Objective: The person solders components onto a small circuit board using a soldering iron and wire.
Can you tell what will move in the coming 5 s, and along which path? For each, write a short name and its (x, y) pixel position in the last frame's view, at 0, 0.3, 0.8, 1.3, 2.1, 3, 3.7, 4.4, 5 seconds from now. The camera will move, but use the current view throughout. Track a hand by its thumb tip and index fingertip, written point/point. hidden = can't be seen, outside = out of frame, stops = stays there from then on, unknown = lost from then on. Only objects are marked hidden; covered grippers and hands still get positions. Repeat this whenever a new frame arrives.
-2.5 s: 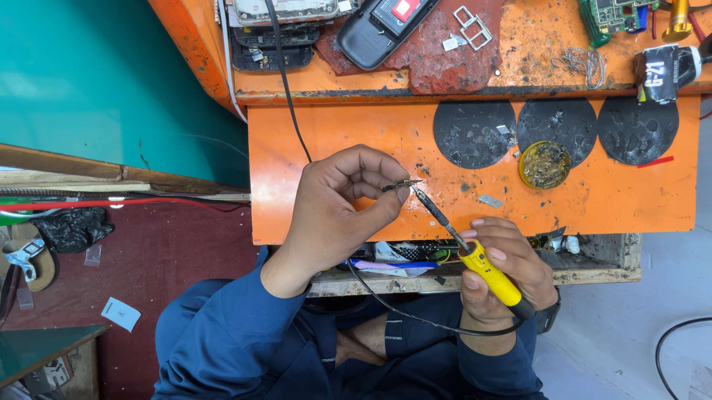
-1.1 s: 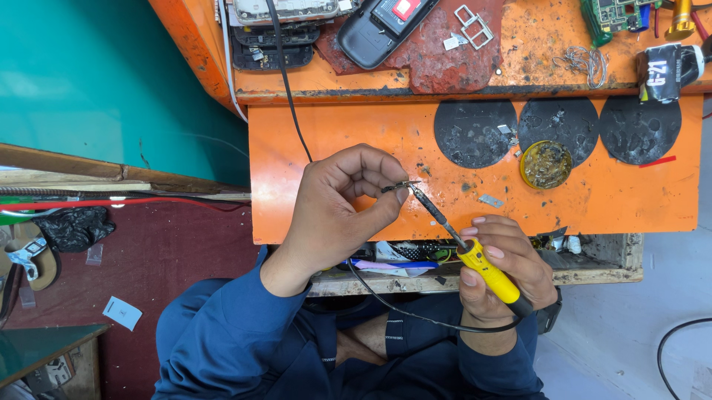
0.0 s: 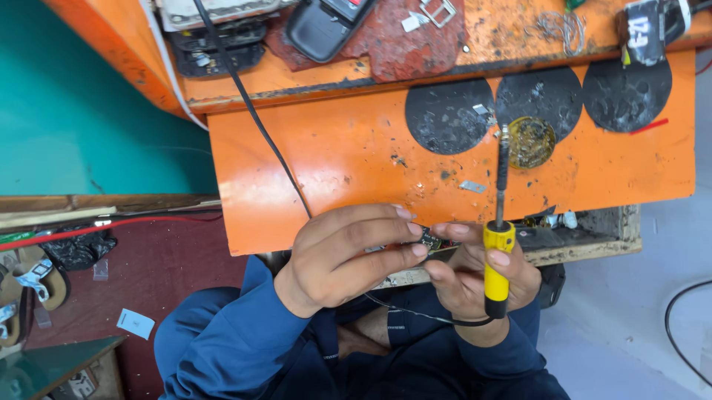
yellow-handled soldering iron: (498, 238) (496, 245) (496, 244) (498, 241) (489, 228) (481, 235) (477, 230) (479, 253) (458, 251)
small black circuit board: (425, 239) (427, 241) (428, 241) (427, 236) (431, 237) (424, 263) (421, 263) (377, 178) (379, 180)
left hand: (409, 257)/(420, 243) (411, 260)/(421, 246) (409, 258)/(421, 247) (408, 253)/(413, 241) (418, 248)/(424, 238) (412, 255)/(426, 247) (407, 254)/(423, 246) (375, 189)/(372, 174) (373, 191)/(372, 174)
right hand: (437, 267)/(495, 251) (437, 255)/(493, 255) (440, 252)/(493, 254) (440, 252)/(495, 250) (445, 245)/(489, 237) (440, 251)/(483, 242) (441, 251)/(481, 237) (491, 289)/(507, 245) (455, 265)/(472, 241)

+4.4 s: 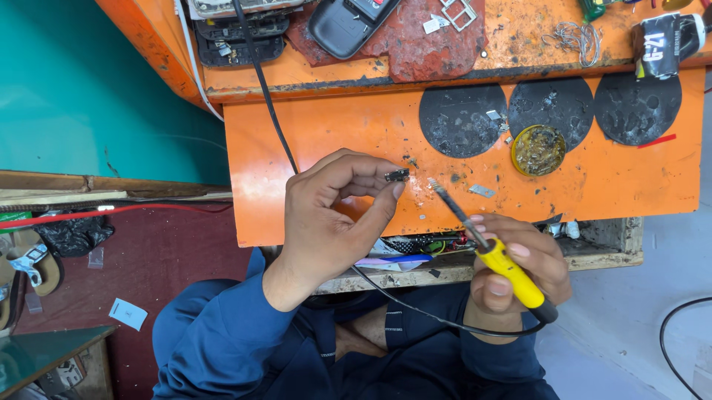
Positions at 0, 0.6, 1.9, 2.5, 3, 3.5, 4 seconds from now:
yellow-handled soldering iron: (494, 254) (473, 252) (471, 251) (475, 252) (491, 254) (504, 246) (499, 247)
small black circuit board: (397, 176) (399, 177) (398, 179) (397, 179) (397, 183) (444, 241) (445, 243)
left hand: (395, 186)/(392, 171) (392, 187)/(393, 171) (389, 187)/(390, 173) (389, 186)/(388, 174) (388, 190)/(389, 178) (421, 249)/(438, 222) (418, 251)/(430, 230)
right hand: (505, 291)/(522, 249) (469, 266)/(487, 243) (470, 272)/(487, 242) (474, 267)/(491, 241) (493, 283)/(505, 240) (437, 277)/(507, 263) (441, 266)/(498, 259)

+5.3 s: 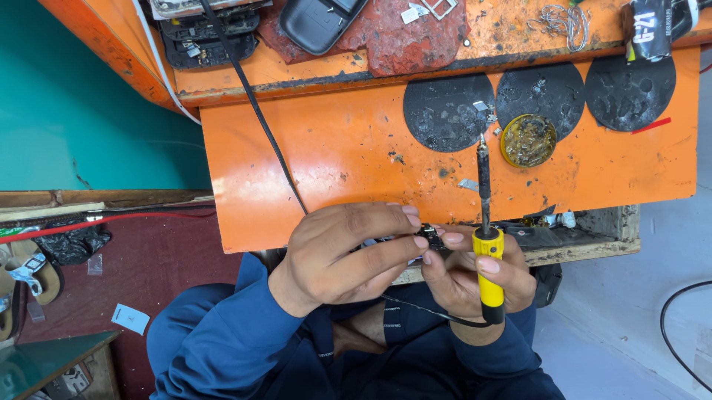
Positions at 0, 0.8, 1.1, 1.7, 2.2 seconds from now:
yellow-handled soldering iron: (487, 244) (490, 235) (479, 219) (495, 215) (567, 223)
small black circuit board: (431, 237) (438, 228) (430, 217) (408, 201) (401, 195)
left hand: (413, 249)/(422, 240) (420, 251)/(433, 228) (414, 257)/(425, 221) (408, 229)/(402, 210) (398, 221)/(404, 200)
right hand: (427, 252)/(486, 258) (431, 253)/(491, 250) (425, 241)/(484, 228) (467, 231)/(485, 211) (567, 242)/(576, 221)

